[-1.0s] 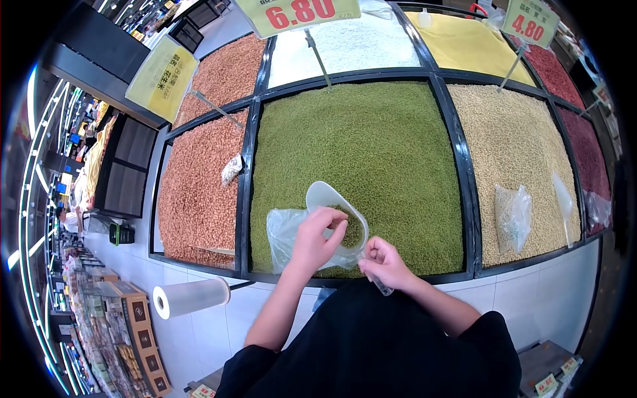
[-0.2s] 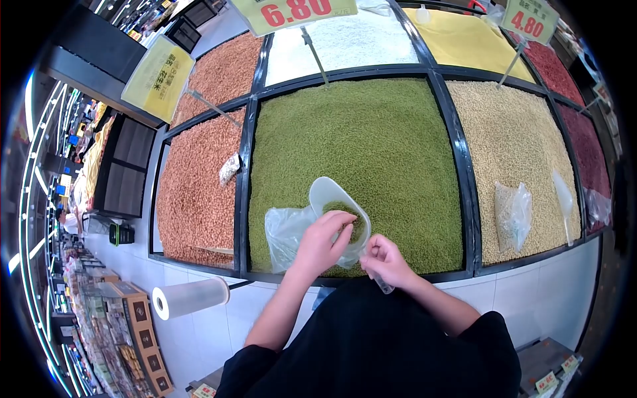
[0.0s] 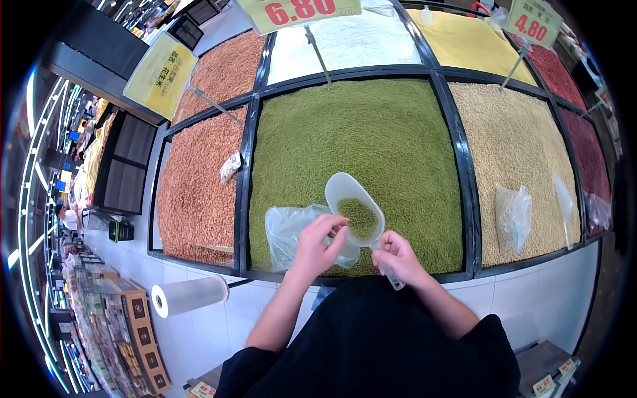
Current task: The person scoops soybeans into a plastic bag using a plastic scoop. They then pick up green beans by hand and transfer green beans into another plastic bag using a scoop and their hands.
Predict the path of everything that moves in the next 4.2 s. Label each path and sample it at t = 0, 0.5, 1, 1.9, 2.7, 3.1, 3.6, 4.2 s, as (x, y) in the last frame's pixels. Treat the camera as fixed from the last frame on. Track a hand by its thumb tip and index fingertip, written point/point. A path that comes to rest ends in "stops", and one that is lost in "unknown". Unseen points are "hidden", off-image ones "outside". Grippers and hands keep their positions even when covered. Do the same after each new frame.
translucent plastic scoop: (358, 214) (379, 245) (345, 246) (340, 242) (340, 240) (340, 239) (341, 238) (347, 243)
left hand: (345, 229)/(346, 222) (331, 247)/(318, 259) (330, 252)/(323, 258) (355, 256)/(354, 253) (351, 255)/(349, 252) (351, 255)/(348, 252) (352, 251)/(349, 250) (333, 245)/(335, 249)
right hand: (375, 252)/(381, 248) (413, 261)/(414, 256) (374, 260)/(377, 256) (373, 265)/(375, 261) stops

